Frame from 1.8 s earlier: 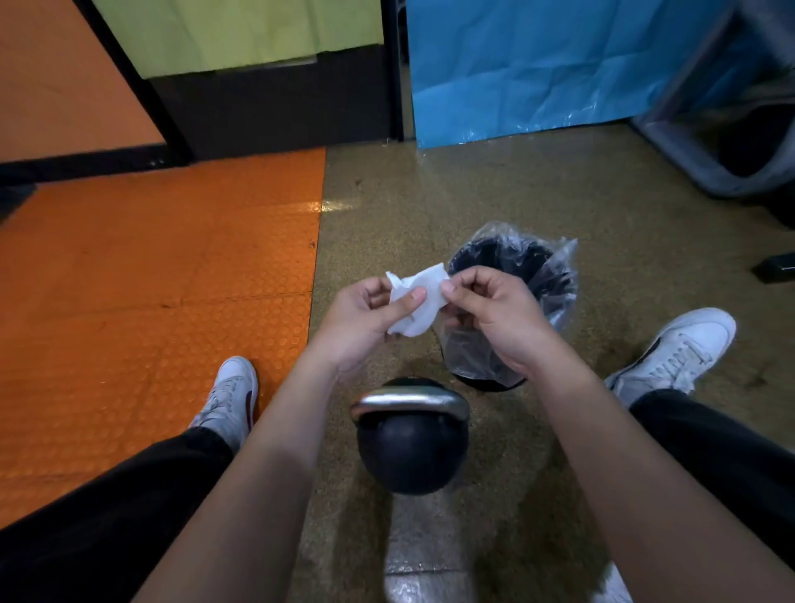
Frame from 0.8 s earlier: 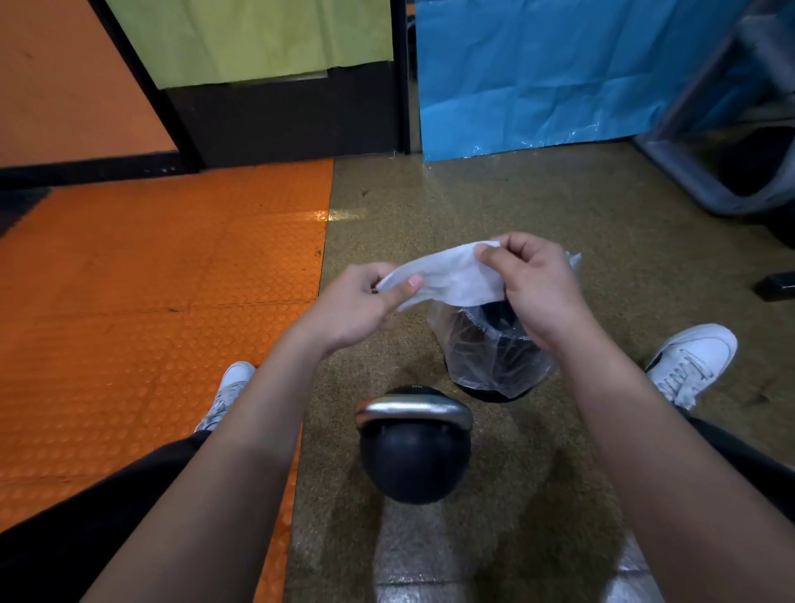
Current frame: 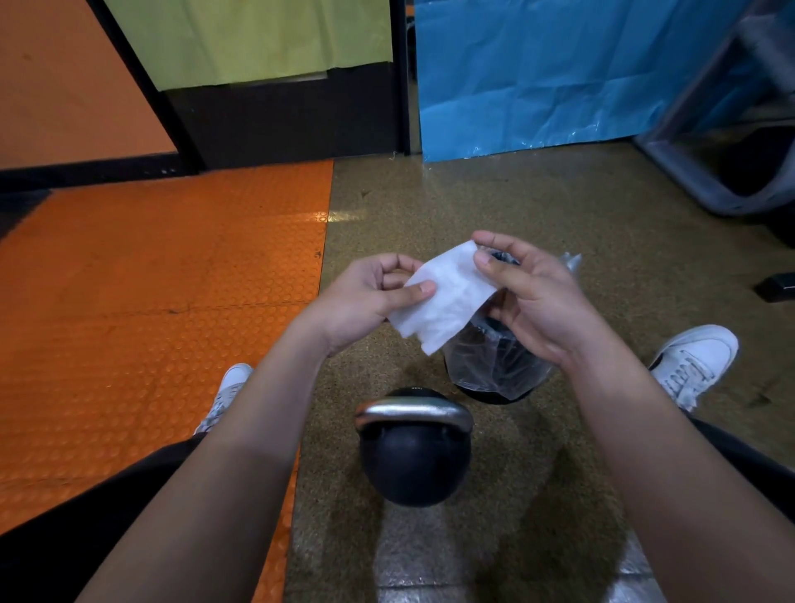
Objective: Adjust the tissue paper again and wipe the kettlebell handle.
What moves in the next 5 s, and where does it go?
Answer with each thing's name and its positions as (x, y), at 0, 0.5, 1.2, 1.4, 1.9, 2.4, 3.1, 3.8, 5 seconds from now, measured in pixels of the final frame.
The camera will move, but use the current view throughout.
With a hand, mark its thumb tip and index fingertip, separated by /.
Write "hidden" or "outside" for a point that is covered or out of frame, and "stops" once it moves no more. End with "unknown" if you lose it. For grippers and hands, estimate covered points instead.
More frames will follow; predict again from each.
white tissue paper: (445, 295) (450, 279) (460, 336) (479, 405) (484, 434) (481, 427) (476, 418) (481, 439) (464, 399)
left hand: (430, 290)/(429, 280) (428, 286)/(426, 260) (373, 302)/(377, 307) (344, 376)/(368, 381) (344, 422)/(373, 421) (343, 421)/(372, 418) (338, 417)/(377, 421) stops
right hand: (472, 264)/(472, 239) (472, 275)/(465, 241) (476, 328)/(466, 312) (490, 402)/(469, 393) (486, 429)/(470, 428) (475, 419)/(452, 416) (477, 419)/(452, 416) (480, 427)/(459, 423) (467, 398)/(450, 402)

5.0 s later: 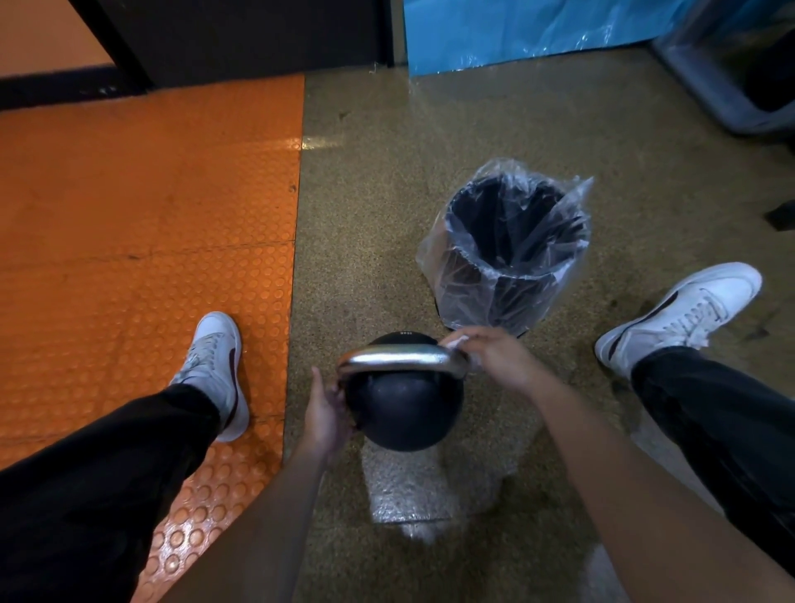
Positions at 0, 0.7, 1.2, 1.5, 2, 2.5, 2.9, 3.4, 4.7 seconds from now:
white tissue paper: (458, 344) (470, 364) (443, 340) (467, 358) (460, 347) (451, 343) (435, 340) (459, 347) (465, 353)
right hand: (462, 343)/(442, 349) (464, 353)/(443, 357) (450, 332)/(428, 341) (462, 350)/(444, 357) (460, 348)/(442, 351) (458, 334)/(436, 341) (442, 329)/(420, 339) (460, 334)/(440, 343) (456, 338)/(440, 350)

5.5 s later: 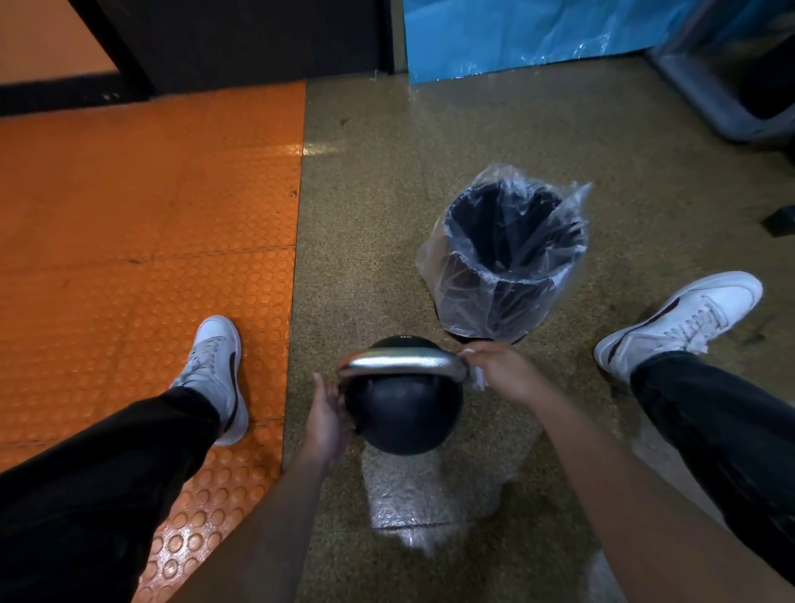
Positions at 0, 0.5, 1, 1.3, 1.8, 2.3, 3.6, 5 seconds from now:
white tissue paper: (476, 372) (452, 347) (446, 345) (464, 357) (463, 348) (465, 391) stops
right hand: (465, 351)/(447, 362) (450, 340)/(430, 347) (450, 334)/(429, 342) (459, 348)/(439, 354) (466, 336)/(444, 337) (467, 387)/(452, 373) (465, 381)/(464, 362) (462, 387)/(463, 369)

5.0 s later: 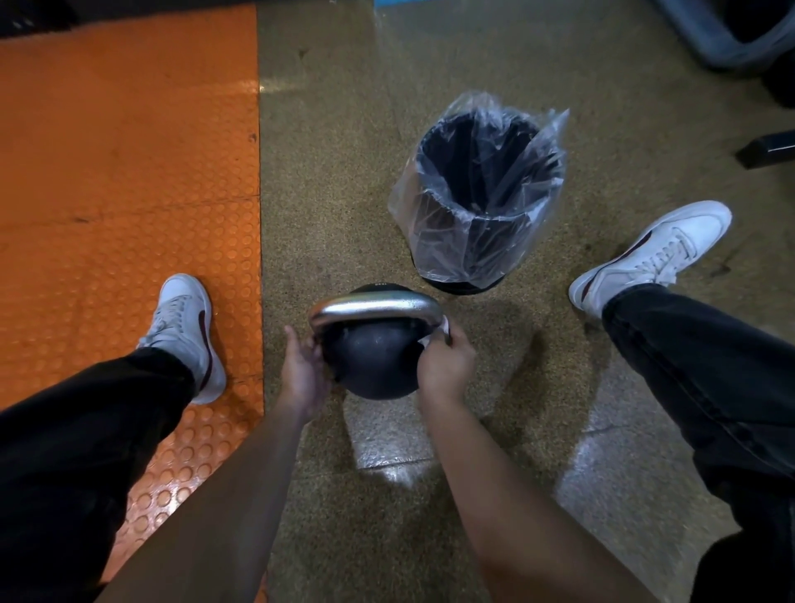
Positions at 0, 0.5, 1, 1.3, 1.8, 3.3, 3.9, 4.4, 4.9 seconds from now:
white tissue paper: (437, 332) (435, 333) (434, 340) (432, 340) (439, 331) (444, 321) (442, 338) (444, 316) (446, 322)
right hand: (438, 330)/(439, 312) (436, 343)/(445, 315) (439, 345)/(442, 321) (430, 351)/(445, 319) (443, 338)/(444, 312) (448, 323)/(443, 305) (446, 339)/(435, 330) (451, 322)/(444, 302) (450, 331)/(448, 315)

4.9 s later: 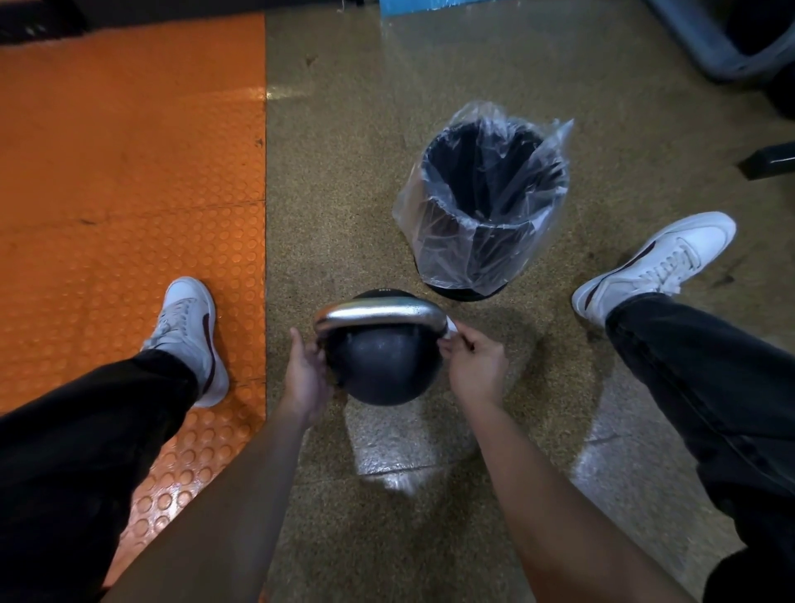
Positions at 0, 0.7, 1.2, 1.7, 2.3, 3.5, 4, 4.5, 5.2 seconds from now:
white tissue paper: (450, 328) (451, 331) (443, 312) (442, 321) (434, 308) (432, 309) (447, 332) (433, 304) (438, 307)
right hand: (454, 337)/(452, 321) (455, 335)/(453, 324) (447, 326)/(445, 305) (446, 341)/(445, 312) (443, 333)/(439, 299) (436, 341)/(428, 307) (456, 346)/(452, 315) (441, 324)/(439, 294) (447, 327)/(443, 298)

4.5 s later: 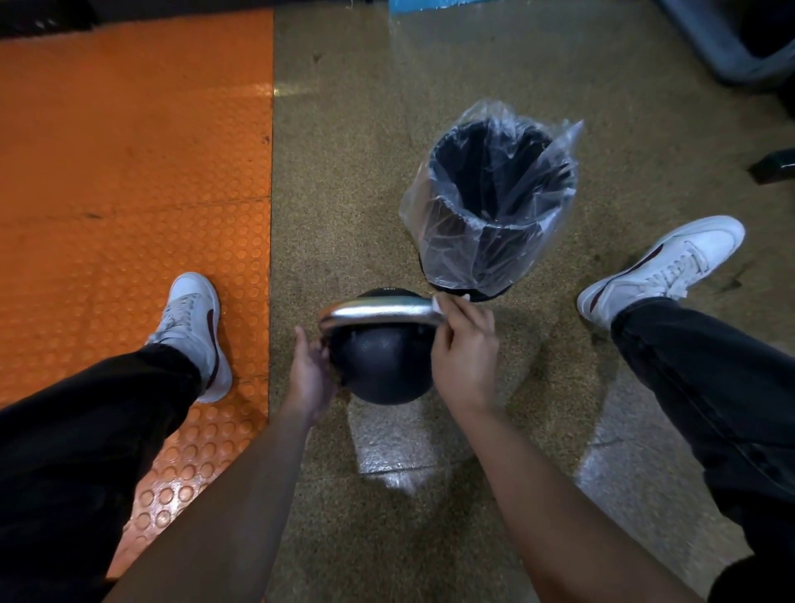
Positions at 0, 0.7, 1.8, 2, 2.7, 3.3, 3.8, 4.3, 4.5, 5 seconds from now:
white tissue paper: (439, 305) (443, 307) (448, 317) (444, 319) (446, 315) (436, 296) (437, 299) (447, 295) (409, 304) (456, 303)
right hand: (446, 325)/(445, 295) (452, 328)/(449, 299) (452, 343)/(454, 307) (447, 348)/(447, 313) (459, 335)/(449, 303) (441, 325)/(427, 294) (445, 336)/(431, 302) (453, 322)/(437, 296) (423, 335)/(405, 312) (459, 333)/(447, 301)

